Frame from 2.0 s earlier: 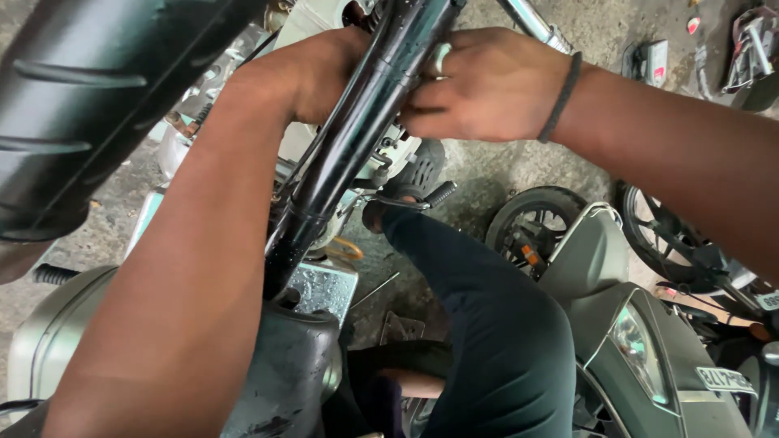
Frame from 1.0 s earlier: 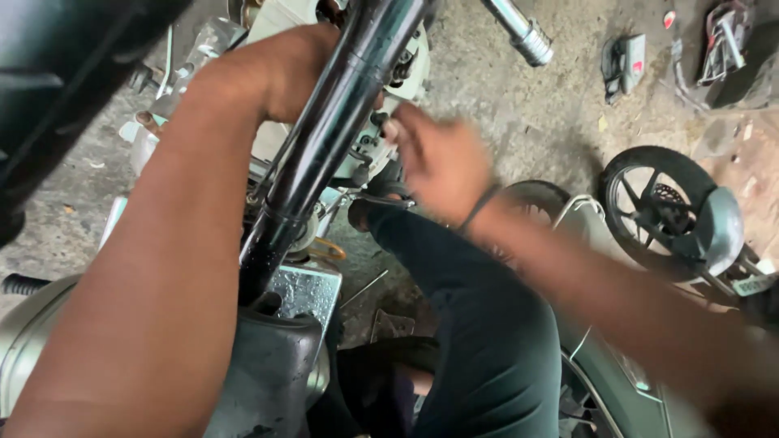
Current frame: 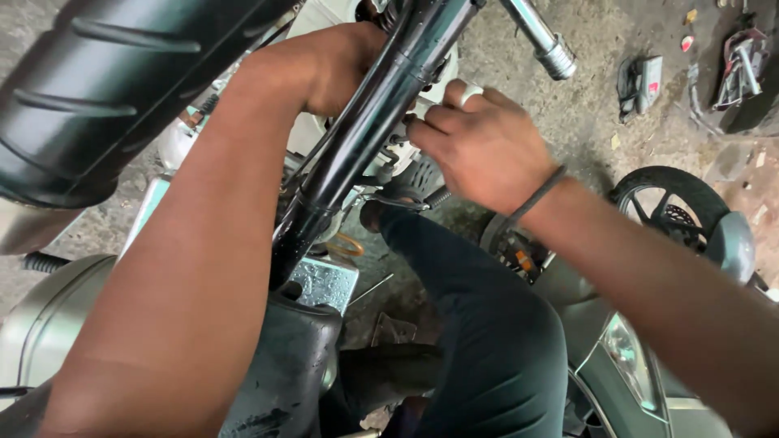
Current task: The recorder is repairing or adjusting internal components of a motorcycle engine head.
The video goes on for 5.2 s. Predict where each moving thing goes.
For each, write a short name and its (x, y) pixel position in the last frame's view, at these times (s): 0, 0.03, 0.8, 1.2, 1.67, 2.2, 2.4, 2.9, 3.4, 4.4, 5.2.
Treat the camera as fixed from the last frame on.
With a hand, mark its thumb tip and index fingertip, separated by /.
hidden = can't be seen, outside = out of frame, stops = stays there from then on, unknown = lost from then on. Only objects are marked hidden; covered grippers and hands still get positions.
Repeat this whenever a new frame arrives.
L-shaped metal hex key: hidden hidden (403, 145) (405, 163) (407, 182) (439, 149) (436, 142) (429, 142) (405, 145) (412, 119) hidden
left hand: (386, 115)/(386, 99) (379, 112)/(385, 97) (371, 111)/(382, 99) (366, 107)/(380, 89) (372, 112)/(382, 93) (379, 111)/(391, 88) (389, 124)/(389, 109) (397, 140)/(394, 111) (383, 143)/(392, 125) (391, 108)/(385, 93) (371, 107)/(388, 84)
right hand: (435, 141)/(415, 123) (438, 144)/(414, 124) (433, 154)/(423, 146) (433, 158)/(409, 138) (410, 157)/(402, 173) (434, 156)/(430, 143) (429, 152)/(426, 139) (421, 147)/(434, 130) (409, 159)/(442, 172) (437, 120)/(424, 110) (461, 106)/(426, 98)

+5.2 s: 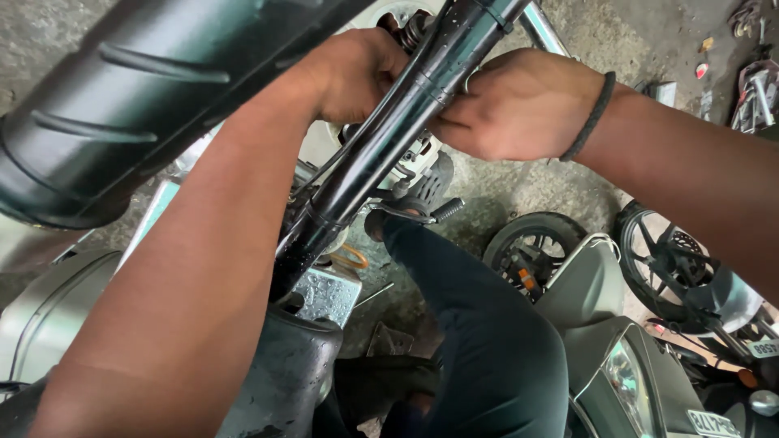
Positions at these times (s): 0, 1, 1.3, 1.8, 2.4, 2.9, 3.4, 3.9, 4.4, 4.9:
L-shaped metal hex key: hidden hidden (434, 131) (436, 138) (437, 147) (438, 154) (416, 182) (396, 207) (467, 166) (441, 160)
left hand: (391, 116)/(408, 95) (400, 106)/(406, 97) (395, 105)/(404, 98) (414, 73)/(418, 74) (402, 74)/(404, 85) (378, 90)/(384, 95) (377, 114)/(407, 104) (384, 113)/(400, 103) (373, 117)/(400, 107) (406, 150)/(402, 126)
right hand: (480, 121)/(447, 112) (443, 134)/(443, 164) (443, 139)/(443, 143) (458, 140)/(450, 133) (445, 138)/(433, 149) (461, 152)/(457, 153) (459, 163)/(429, 152) (419, 178)/(413, 190) (459, 176)/(457, 172) (445, 165)/(459, 160)

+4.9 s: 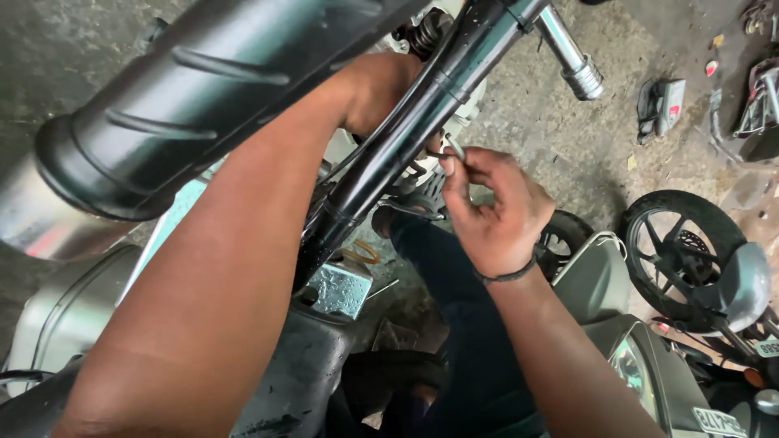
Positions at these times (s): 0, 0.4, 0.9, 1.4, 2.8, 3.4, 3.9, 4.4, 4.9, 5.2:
L-shaped metal hex key: (449, 151) (451, 152) (439, 153) (426, 157) hidden (427, 148) (396, 206) (411, 147) hidden hidden
left hand: (410, 140)/(405, 115) (416, 152)/(411, 109) (413, 145)/(419, 111) (416, 156)/(415, 124) (401, 105)/(413, 79) (403, 106)/(416, 85) (387, 102)/(398, 87) (390, 108)/(404, 92) (387, 111)/(398, 96) (381, 116)/(396, 101)
right hand: (453, 156)/(468, 152) (463, 148)/(482, 124) (446, 169)/(465, 161) (441, 168)/(473, 191) (465, 143)/(439, 138) (440, 165)/(439, 151) (414, 171)/(412, 176) (449, 162)/(427, 142) (452, 161)/(427, 147) (453, 160)/(444, 146)

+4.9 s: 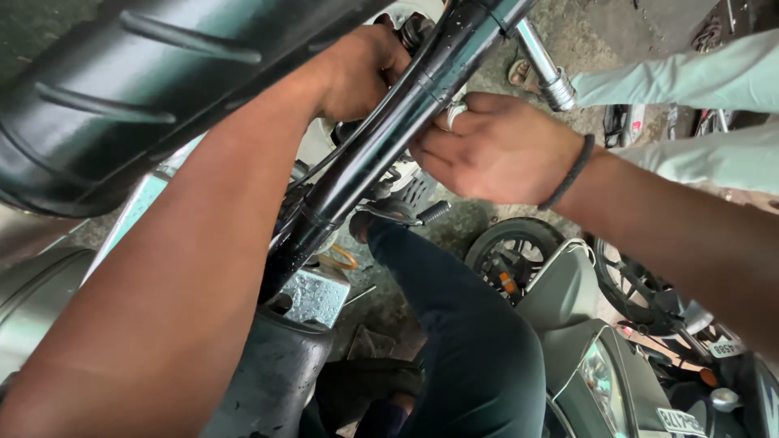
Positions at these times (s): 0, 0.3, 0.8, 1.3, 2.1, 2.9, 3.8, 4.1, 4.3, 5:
L-shaped metal hex key: hidden hidden hidden (424, 160) (438, 164) (487, 114) (483, 93) (482, 86) (481, 83) hidden
left hand: (389, 110)/(401, 95) (384, 114)/(398, 100) (378, 82)/(385, 85) (396, 76)/(395, 74) (387, 106)/(388, 92) (402, 91)/(402, 89) (387, 80)/(375, 85) (389, 81)/(374, 84) (372, 90)/(367, 92) (369, 96)/(370, 79)
right hand: (453, 158)/(429, 144) (454, 157)/(446, 144) (432, 157)/(424, 142) (413, 162)/(434, 152) (431, 162)/(445, 172) (501, 124)/(507, 116) (512, 100)/(490, 77) (514, 106)/(501, 89) (487, 102)/(486, 91) (486, 91)/(478, 102)

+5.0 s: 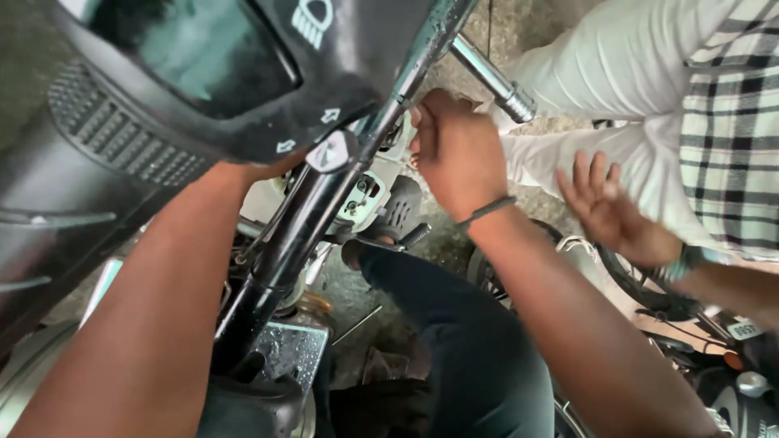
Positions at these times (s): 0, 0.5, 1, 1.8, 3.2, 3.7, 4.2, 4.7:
L-shaped metal hex key: hidden hidden hidden (407, 128) (327, 90) (329, 84) (382, 103) (393, 99)
left hand: (328, 133)/(329, 115) (327, 108)/(323, 93) (316, 88)/(323, 77) (360, 125)/(366, 120) (328, 118)/(336, 112) (336, 110)/(359, 87) (334, 81)/(356, 84) (386, 126)/(373, 118)
right hand: (424, 114)/(420, 126) (408, 111)/(404, 102) (393, 147)/(396, 130) (424, 129)/(422, 115) (386, 140)/(397, 133) (395, 133)/(403, 126) (415, 112)/(421, 89) (407, 118)/(430, 63)

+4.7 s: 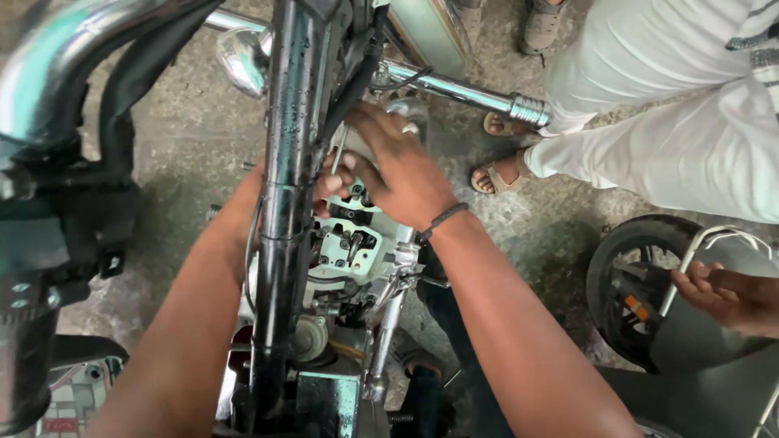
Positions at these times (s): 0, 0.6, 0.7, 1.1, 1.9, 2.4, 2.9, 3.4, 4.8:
L-shaped metal hex key: (338, 151) (345, 182) (346, 187) (350, 206) (344, 177) (340, 158) (373, 194) hidden hidden
left hand: (341, 175)/(339, 170) (324, 200)/(318, 194) (312, 208)/(310, 201) (293, 238)/(309, 239) (295, 192)/(305, 174) (330, 160)/(338, 168) (256, 214)/(254, 218) outside (296, 166)/(293, 167)
right hand: (356, 161)/(351, 110) (329, 230)/(337, 236) (328, 227)/(333, 226) (338, 221)/(341, 187) (350, 184)/(354, 172) (350, 160)/(350, 122) (341, 201)/(368, 201) (385, 159)/(404, 173) (369, 145)/(337, 137)

